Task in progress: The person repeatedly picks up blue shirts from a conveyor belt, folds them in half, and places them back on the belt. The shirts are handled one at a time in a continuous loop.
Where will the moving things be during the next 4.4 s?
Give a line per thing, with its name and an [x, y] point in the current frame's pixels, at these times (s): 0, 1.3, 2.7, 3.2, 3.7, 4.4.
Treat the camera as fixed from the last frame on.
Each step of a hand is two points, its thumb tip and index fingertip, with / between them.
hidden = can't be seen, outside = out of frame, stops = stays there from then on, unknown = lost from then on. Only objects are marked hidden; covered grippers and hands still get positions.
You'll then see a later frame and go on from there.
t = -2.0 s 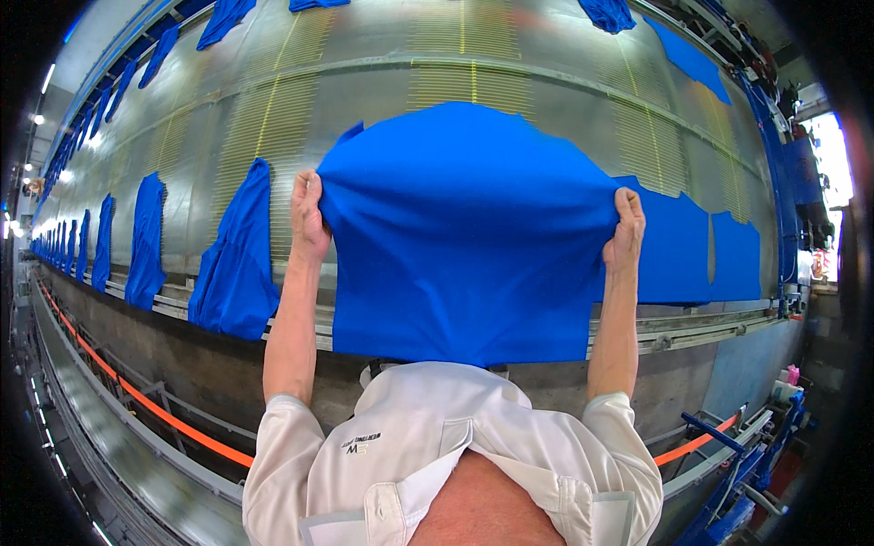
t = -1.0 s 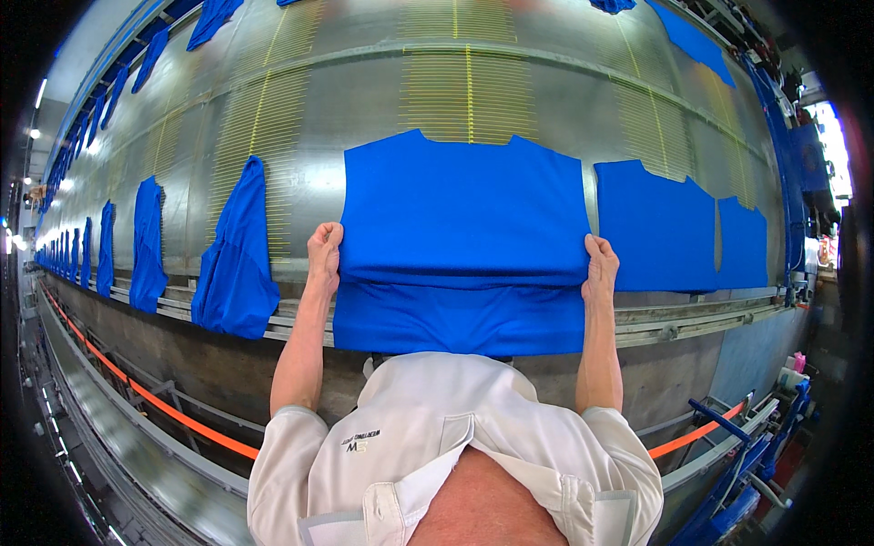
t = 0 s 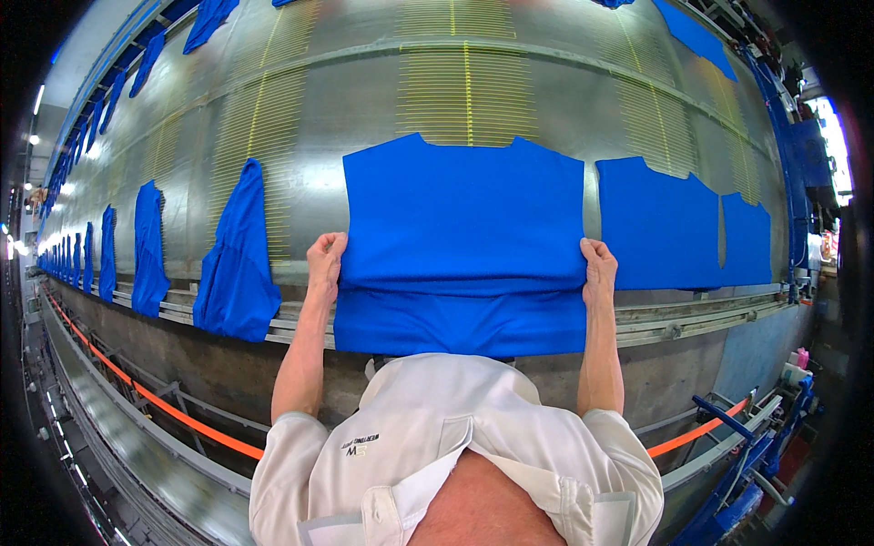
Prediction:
left hand: [345, 234]/[345, 237] [341, 223]/[344, 227] [342, 236]/[345, 240] [342, 248]/[332, 242] [392, 208]/[372, 172] [283, 339]/[279, 350]
right hand: [583, 240]/[582, 241] [586, 230]/[586, 230] [584, 243]/[584, 244] [581, 248]/[588, 252] [538, 199]/[565, 172] [596, 317]/[595, 327]

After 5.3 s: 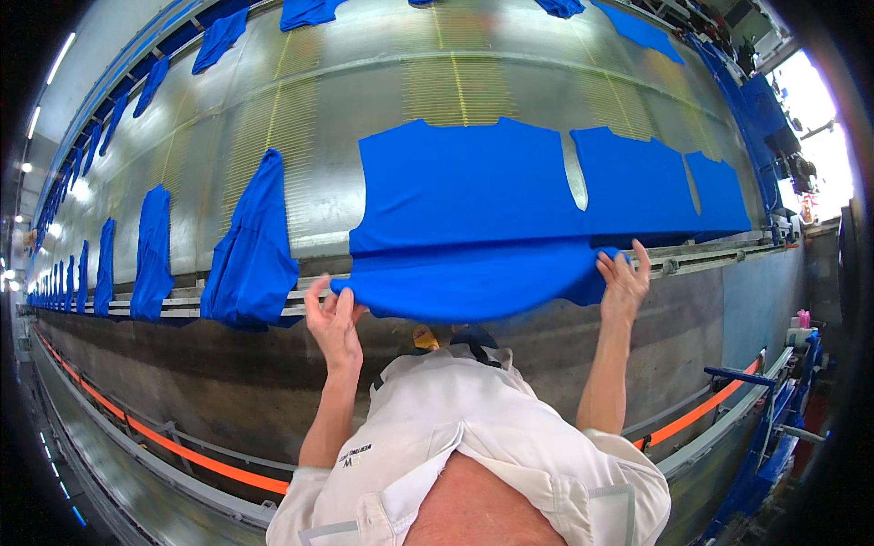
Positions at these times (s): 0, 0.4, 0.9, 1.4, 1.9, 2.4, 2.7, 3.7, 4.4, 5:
blue shirt panel: [467, 225] [470, 203] [470, 188] [476, 194] [470, 191] [467, 184] [466, 186] [450, 193] [458, 186] [458, 186]
left hand: [346, 291]/[334, 279] [392, 262]/[379, 264] [342, 256]/[335, 261] [341, 265]/[337, 263] [340, 268]/[335, 267] [345, 267]/[341, 265] [346, 269]/[341, 266] [346, 271]/[342, 267] [224, 264]/[218, 257] [217, 226]/[220, 228]
right hand: [621, 253]/[627, 244] [557, 247]/[569, 253] [575, 234]/[578, 241] [583, 242]/[588, 243] [587, 245]/[591, 246] [540, 165]/[553, 150] [402, 207]/[407, 168] [508, 150]/[516, 127] [297, 246]/[299, 239] [306, 219]/[308, 222]

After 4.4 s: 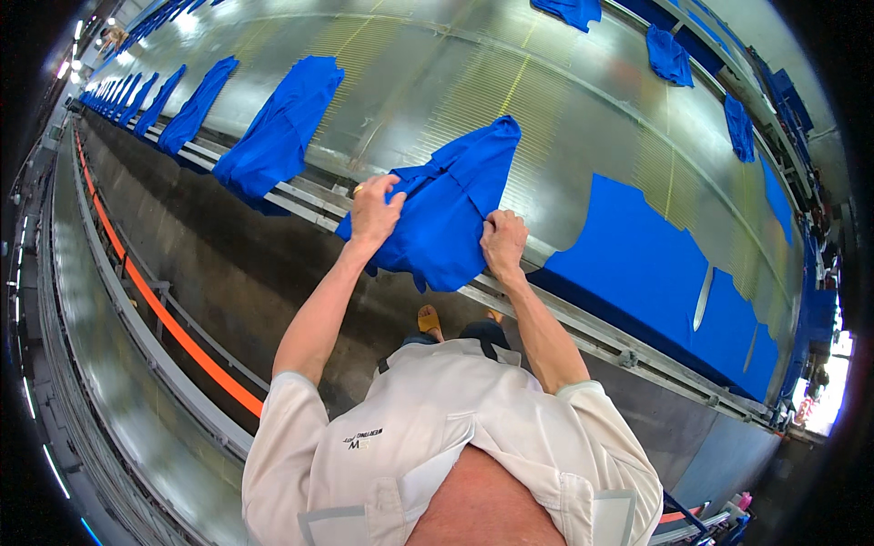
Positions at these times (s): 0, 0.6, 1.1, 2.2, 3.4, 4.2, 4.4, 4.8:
blue shirt panel: [444, 212] [436, 207] [407, 208] [444, 201] [463, 195] [458, 199] stops
left hand: [402, 194]/[396, 181] [402, 146]/[402, 149] [316, 150]/[329, 154] [356, 153]/[356, 158] [381, 132]/[380, 137] [368, 142]/[368, 146] stops
right hand: [486, 224]/[491, 219] [510, 206]/[507, 208] [529, 251]/[525, 252] [556, 238]/[554, 240] [579, 217]/[575, 222] [566, 230]/[562, 233] stops

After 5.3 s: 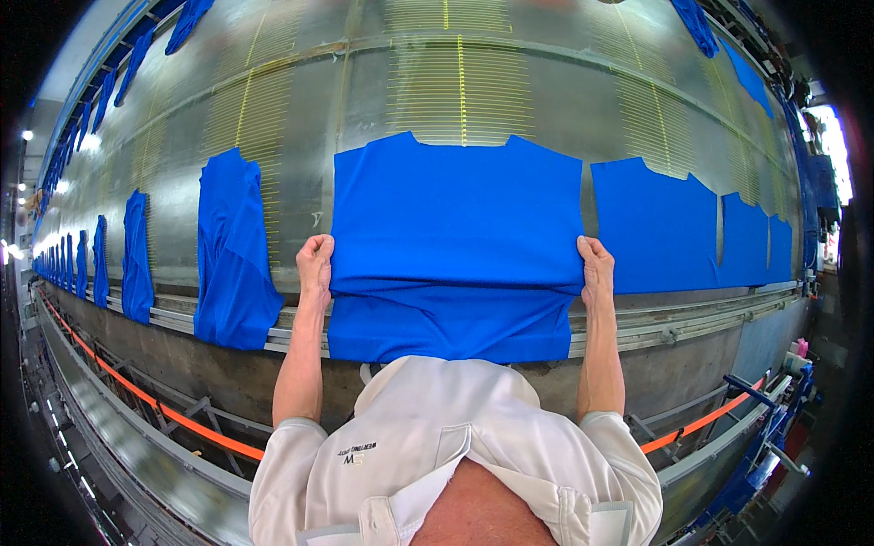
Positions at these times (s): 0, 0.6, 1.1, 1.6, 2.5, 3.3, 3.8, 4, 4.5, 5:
blue shirt panel: [456, 250] [457, 248] [455, 246] [456, 246] [457, 247] [457, 251] [457, 252] [458, 265] [454, 268] [457, 243]
left hand: [332, 236]/[333, 237] [318, 220]/[309, 208] [340, 173]/[332, 152] [333, 160]/[333, 161] [329, 157]/[318, 141] [319, 265]/[284, 249] [354, 343]/[353, 348] [352, 357]/[352, 363] [345, 317]/[335, 304] [323, 292]/[317, 292]
right hand: [579, 237]/[575, 239] [592, 249]/[602, 247] [592, 248]/[599, 245] [592, 247]/[599, 245] [584, 229]/[600, 216] [577, 236]/[585, 227] [565, 338]/[563, 349] [578, 355]/[574, 362] [577, 317]/[579, 306] [582, 292]/[585, 296]

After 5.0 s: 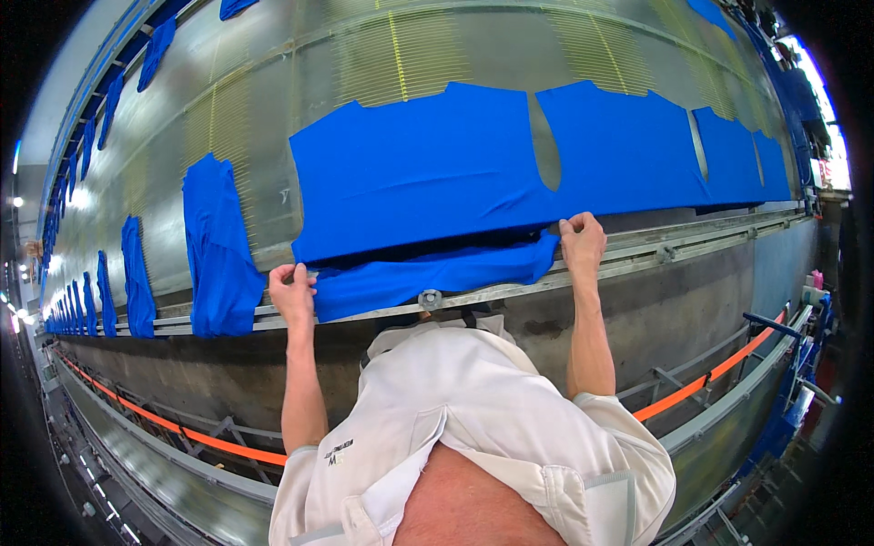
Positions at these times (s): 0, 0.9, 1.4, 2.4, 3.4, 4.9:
blue shirt panel: [423, 195] [425, 197] [421, 200] [415, 191] [417, 190] [395, 168]
left hand: [302, 265]/[298, 266] [300, 266]/[294, 264] [296, 266]/[289, 265] [362, 183]/[343, 149] [457, 253]/[468, 218] [205, 374]/[204, 366]
right hand: [561, 223]/[566, 227] [573, 224]/[578, 218] [579, 222]/[584, 217] [458, 161]/[496, 129] [487, 205]/[513, 171] [253, 263]/[259, 250]

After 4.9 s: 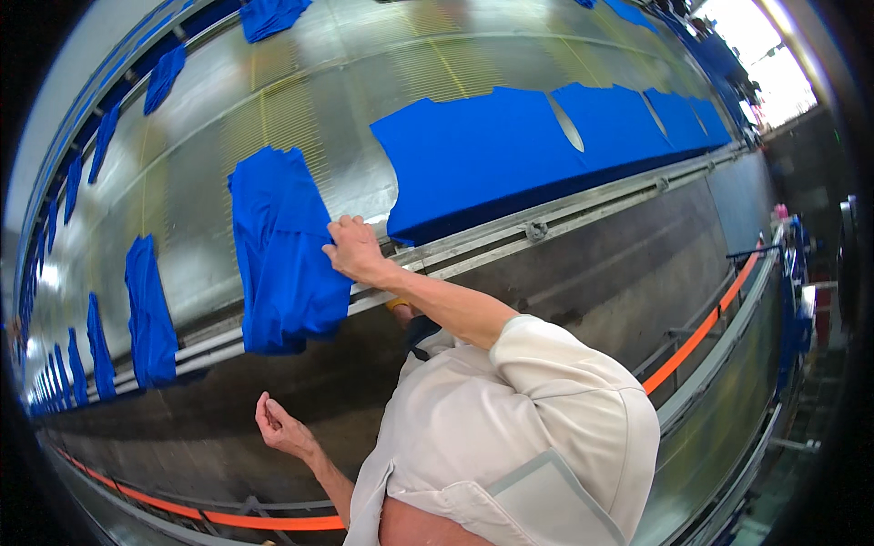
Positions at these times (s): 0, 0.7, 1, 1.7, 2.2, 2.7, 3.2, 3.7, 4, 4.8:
left hand: [267, 400]/[263, 392] [243, 419]/[241, 417] [236, 441]/[239, 434] [179, 474]/[183, 471] [220, 478]/[224, 477] [146, 475]/[151, 477] [142, 465]/[147, 466] [108, 461]/[113, 463] [109, 459]/[113, 461] [75, 446]/[77, 446]
right hand: [328, 250]/[335, 236] [242, 268]/[234, 246] [181, 387]/[182, 373] [131, 453]/[147, 453] [113, 454]/[126, 451] [95, 459]/[104, 458] [82, 445]/[86, 442] [74, 449]/[79, 447] [67, 441]/[72, 441] [55, 424]/[56, 423]

